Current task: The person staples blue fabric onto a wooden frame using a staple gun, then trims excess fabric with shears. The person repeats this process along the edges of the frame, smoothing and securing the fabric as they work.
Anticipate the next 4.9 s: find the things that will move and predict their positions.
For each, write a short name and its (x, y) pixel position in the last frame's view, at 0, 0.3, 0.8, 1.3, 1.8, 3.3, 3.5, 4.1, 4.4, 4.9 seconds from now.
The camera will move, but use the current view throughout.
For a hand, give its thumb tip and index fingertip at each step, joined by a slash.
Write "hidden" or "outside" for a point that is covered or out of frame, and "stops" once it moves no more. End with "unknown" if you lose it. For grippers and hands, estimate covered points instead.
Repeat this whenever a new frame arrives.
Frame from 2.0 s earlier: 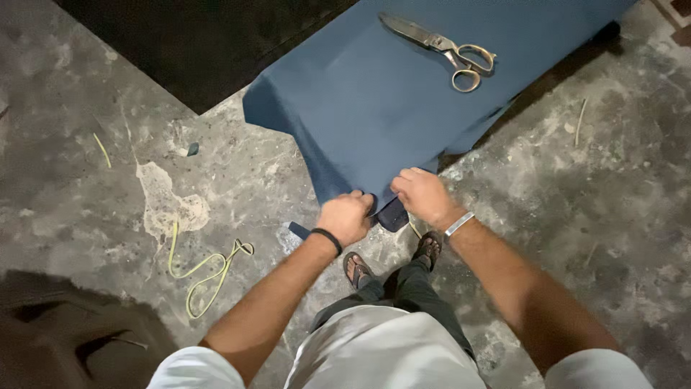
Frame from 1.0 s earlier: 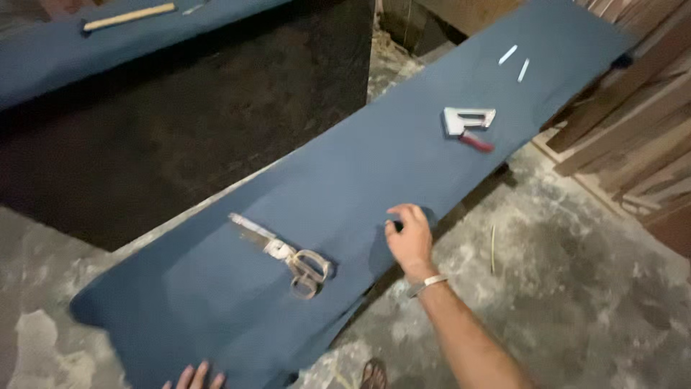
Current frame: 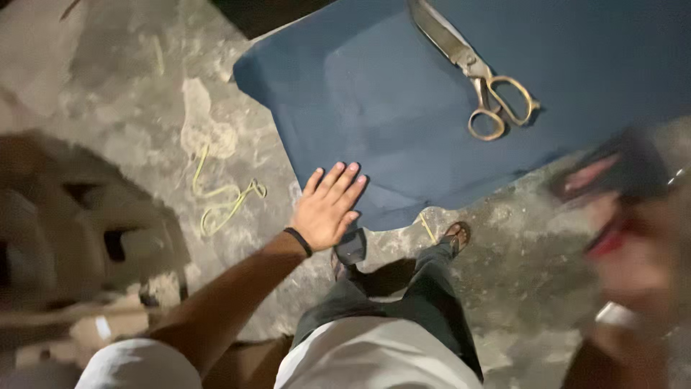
silver staple gun with red handle: (569, 136) (330, 279) (338, 263) (340, 258) (318, 261) (313, 254) (319, 271) (649, 56) (636, 56) (636, 56)
blue upholstery fabric: (443, 113) (391, 128) (399, 127) (403, 116) (387, 126) (384, 128) (389, 125) (479, 90) (486, 94) (435, 109)
left hand: (356, 214)/(362, 178) (355, 222)/(366, 185) (351, 226)/(365, 191) (341, 223)/(356, 190) (331, 227)/(345, 193) (317, 217)/(345, 205) (318, 221)/(345, 207) (359, 221)/(364, 177) (408, 146)/(408, 101) (415, 191)/(429, 152)

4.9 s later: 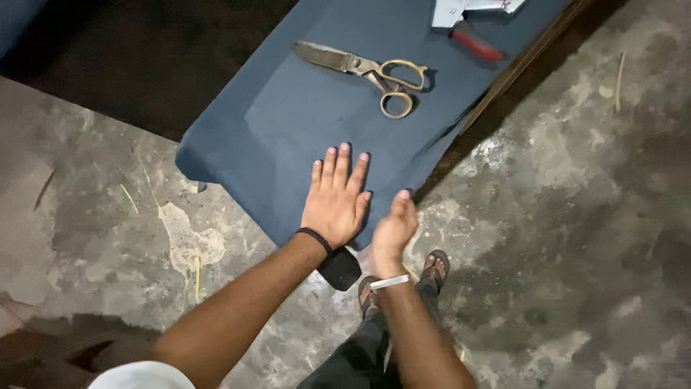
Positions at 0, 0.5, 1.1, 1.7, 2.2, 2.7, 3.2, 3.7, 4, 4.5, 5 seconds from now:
silver staple gun with red handle: (471, 15) (471, 15) (482, 59) (384, 247) (374, 260) (374, 266) (382, 246) (481, 139) (469, 150) (468, 173) (469, 159)
blue upholstery fabric: (351, 119) (368, 93) (408, 63) (369, 128) (367, 136) (368, 136) (375, 133) (416, 80) (432, 66) (436, 60) (437, 67)
left hand: (367, 193)/(361, 154) (359, 207)/(359, 167) (360, 215)/(360, 169) (358, 211)/(362, 170) (348, 217)/(354, 175) (345, 218)/(353, 176) (357, 191)/(336, 159) (422, 103)/(407, 68) (451, 134)/(454, 87) (442, 134)/(460, 91) (437, 134)/(456, 93)
right hand: (404, 195)/(389, 190) (395, 182)/(394, 170) (481, 98)/(483, 58) (387, 213)/(381, 229) (388, 242)/(368, 248) (373, 229)/(361, 249) (388, 216)/(376, 235) (455, 141)/(470, 128) (443, 144)/(451, 133) (473, 188)/(452, 167) (492, 146)/(459, 146)

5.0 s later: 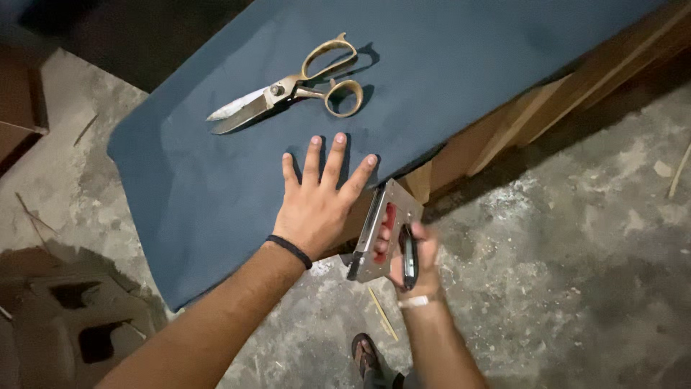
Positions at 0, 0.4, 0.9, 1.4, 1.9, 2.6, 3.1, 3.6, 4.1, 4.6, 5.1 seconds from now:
brass-handled shears: (285, 90) (285, 90) (285, 90) (285, 90) (285, 90) (285, 90) (285, 90) (285, 90) (285, 90) (368, 81) (371, 119)
silver staple gun with red handle: (387, 232) (388, 231) (353, 255) (360, 245) (368, 268) (333, 265) (343, 264) (379, 283) (255, 143) (251, 162) (251, 162)
blue upholstery fabric: (356, 119) (349, 121) (343, 115) (339, 117) (344, 114) (328, 123) (320, 132) (316, 83) (240, 81) (213, 134) (222, 140)
left hand: (345, 196)/(371, 155) (343, 195)/(371, 155) (346, 208)/(367, 155) (351, 207)/(369, 153) (318, 227)/(334, 170) (302, 231)/(312, 185) (279, 242)/(298, 188) (265, 235)/(275, 185) (226, 200)/(202, 174) (140, 165)/(133, 162) (192, 249)/(210, 246)
right hand: (419, 225)/(382, 213) (410, 191)/(395, 217) (384, 242)/(353, 238) (370, 207)/(353, 225) (383, 259)/(356, 255) (356, 232)/(326, 236) (346, 223)/(342, 249) (387, 277)/(366, 282) (224, 196)/(226, 149) (389, 102)/(381, 78) (380, 142)/(396, 131)

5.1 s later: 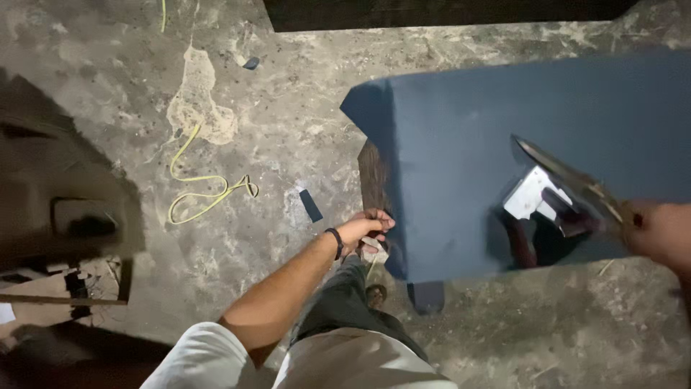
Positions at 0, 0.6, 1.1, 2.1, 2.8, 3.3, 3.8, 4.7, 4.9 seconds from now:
brass-handled shears: (592, 194) (424, 340) (388, 300) (381, 221) (366, 146) (356, 118) (377, 157) (341, 147) (351, 141)
blue upholstery fabric: (518, 168) (517, 186) (513, 195) (520, 176) (510, 154) (502, 145) (537, 124) (460, 137) (457, 137)
blue fabric offcut strip: hidden hidden hidden hidden (368, 233) (348, 240) hidden hidden hidden
left hand: (392, 222)/(388, 219) (377, 259)/(378, 255) (374, 262)/(367, 266) (377, 281)/(373, 277) (349, 287)/(355, 274) (316, 253)/(325, 242) (366, 101)/(366, 107) (382, 98)/(384, 88) (383, 98)/(385, 92)
right hand: (612, 225)/(625, 223) outside (377, 349)/(380, 348) (365, 255)/(372, 268) (349, 173)/(364, 195) (335, 147)/(347, 165) (337, 185)/(348, 198) (315, 132)/(321, 144) (322, 126)/(326, 142)

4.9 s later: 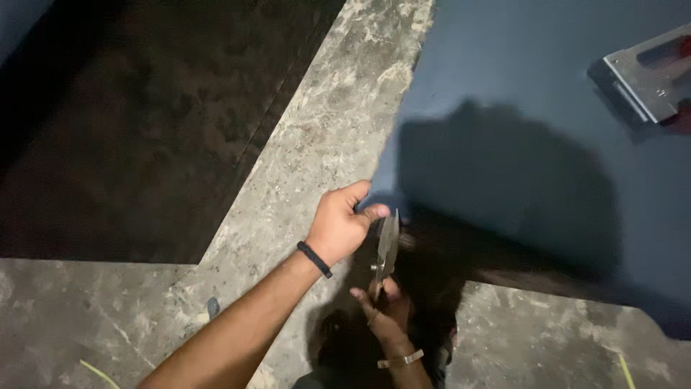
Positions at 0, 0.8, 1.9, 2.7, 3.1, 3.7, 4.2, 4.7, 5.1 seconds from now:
brass-handled shears: (384, 261) (385, 300) (422, 337) (363, 333) (357, 313) (382, 336) (442, 354) (512, 338) (502, 327)
blue upholstery fabric: (545, 140) (572, 150) (623, 97) (575, 125) (589, 131) (590, 133) (646, 95) (622, 80) (615, 74)
left hand: (388, 209)/(379, 201) (380, 215)/(379, 209) (385, 244)/(368, 231) (371, 229)/(369, 224) (373, 231)/(372, 232) (365, 231)/(364, 222) (371, 247)/(378, 200) (396, 228)/(372, 204) (395, 216)/(392, 215)
right hand: (354, 291)/(374, 295) (359, 341)/(377, 347) outside outside (310, 366)/(305, 371) outside outside outside outside

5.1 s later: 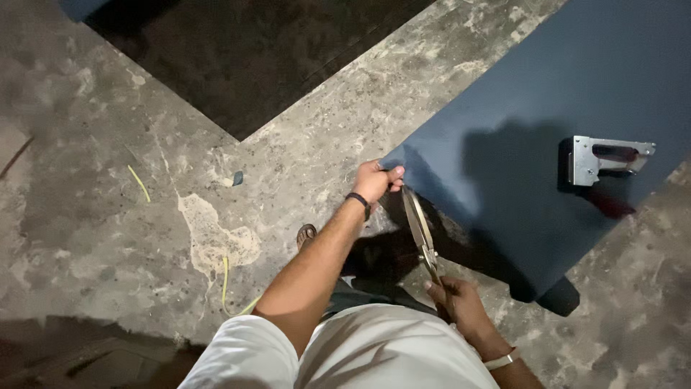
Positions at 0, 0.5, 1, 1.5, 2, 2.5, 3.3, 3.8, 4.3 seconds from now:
brass-handled shears: (426, 249) (431, 239) (430, 223) (433, 203) (429, 210) (433, 199) (435, 215) (414, 247) (364, 224)
blue upholstery fabric: (551, 146) (551, 139) (555, 147) (553, 144) (551, 147) (554, 139) (560, 136) (552, 147) (525, 163)
left hand: (404, 168)/(403, 167) (377, 189)/(374, 159) (394, 134)/(401, 130) (398, 139)/(398, 130) (394, 139)/(392, 138) (388, 138)/(392, 134) (389, 142)/(389, 140) (387, 147)/(393, 164) (392, 153)/(395, 158)
right hand: (428, 283)/(435, 300) (430, 271)/(440, 288) (432, 256)/(444, 274) (441, 229)/(459, 257) (436, 229)/(453, 259) (440, 223)/(462, 247) (432, 251)/(447, 266) (407, 287)/(414, 302) (336, 245)/(337, 254)

